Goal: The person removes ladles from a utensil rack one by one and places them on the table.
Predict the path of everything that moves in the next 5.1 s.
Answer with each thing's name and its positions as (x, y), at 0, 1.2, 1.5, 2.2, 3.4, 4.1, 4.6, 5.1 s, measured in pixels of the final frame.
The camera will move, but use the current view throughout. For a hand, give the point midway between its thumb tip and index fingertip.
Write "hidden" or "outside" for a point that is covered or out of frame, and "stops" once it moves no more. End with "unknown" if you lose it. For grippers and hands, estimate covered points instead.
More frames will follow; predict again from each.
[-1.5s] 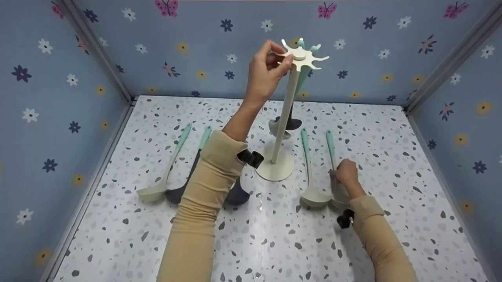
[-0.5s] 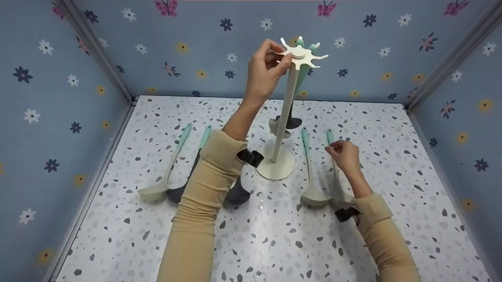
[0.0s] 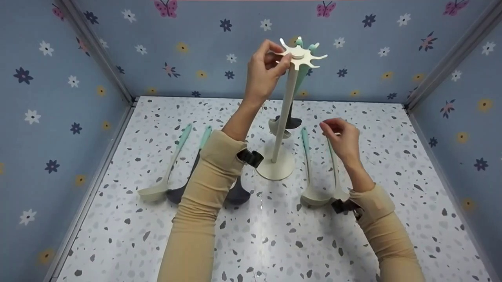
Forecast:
cream star-shaped rotating top of utensil rack: (298, 55) (298, 55) (298, 55) (297, 54) (292, 53) stops
cream ladle with mint handle: (275, 123) (275, 123) (275, 123) (276, 123) (290, 102) (292, 102) stops
left hand: (281, 52) (281, 53) (282, 53) (282, 51) (273, 55) (264, 46) (266, 43) (260, 41)
right hand: (316, 120) (321, 58) (318, 52) (314, 52) (309, 56) (293, 66) stops

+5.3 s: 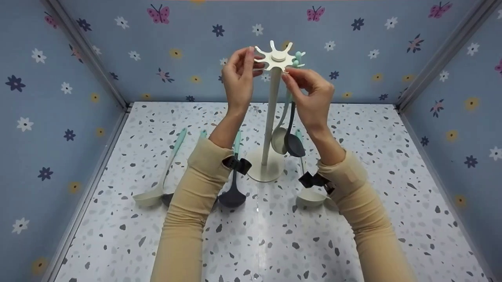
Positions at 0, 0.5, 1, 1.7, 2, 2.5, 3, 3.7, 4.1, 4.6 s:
dark gray ladle with mint handle: (293, 108) (293, 108) (293, 108) (293, 108) (293, 107) (293, 107) (295, 105) (315, 105) (332, 110) (349, 125)
left hand: (250, 49) (259, 55) stops
right hand: (280, 71) (291, 80) (297, 99) (287, 114) (285, 118) (285, 119) (287, 117) (305, 116) (322, 121) (342, 132)

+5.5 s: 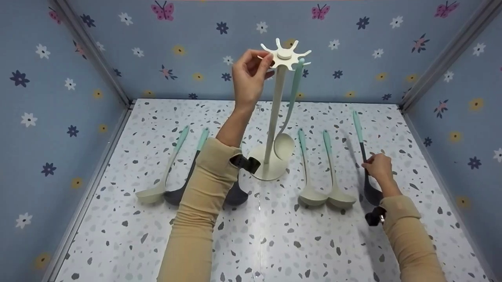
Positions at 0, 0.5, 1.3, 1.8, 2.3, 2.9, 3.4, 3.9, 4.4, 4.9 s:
dark gray ladle with mint handle: (364, 154) (363, 162) (359, 168) stops
right hand: (359, 160) (358, 167) (356, 170) (356, 169) (344, 156) (321, 136) (303, 124) (285, 117) (278, 115) (280, 116)

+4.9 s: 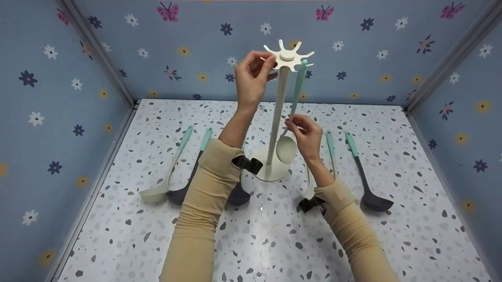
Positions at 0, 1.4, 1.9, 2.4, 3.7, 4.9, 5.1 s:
cream ladle with mint handle: (294, 110) (325, 109) (346, 111) (366, 119) (397, 152) (386, 161) (385, 163)
right hand: (283, 117) (313, 116) (337, 114) (359, 119) (390, 150) (381, 163) (380, 164)

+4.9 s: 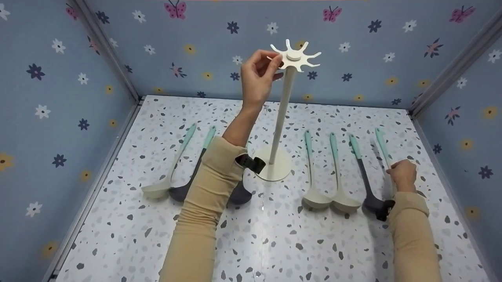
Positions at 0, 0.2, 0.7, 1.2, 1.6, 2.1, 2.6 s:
cream ladle with mint handle: (390, 164) (388, 167) (386, 172) stops
right hand: (384, 166) (383, 168) (384, 174) (384, 173) (379, 169) (371, 158) unknown

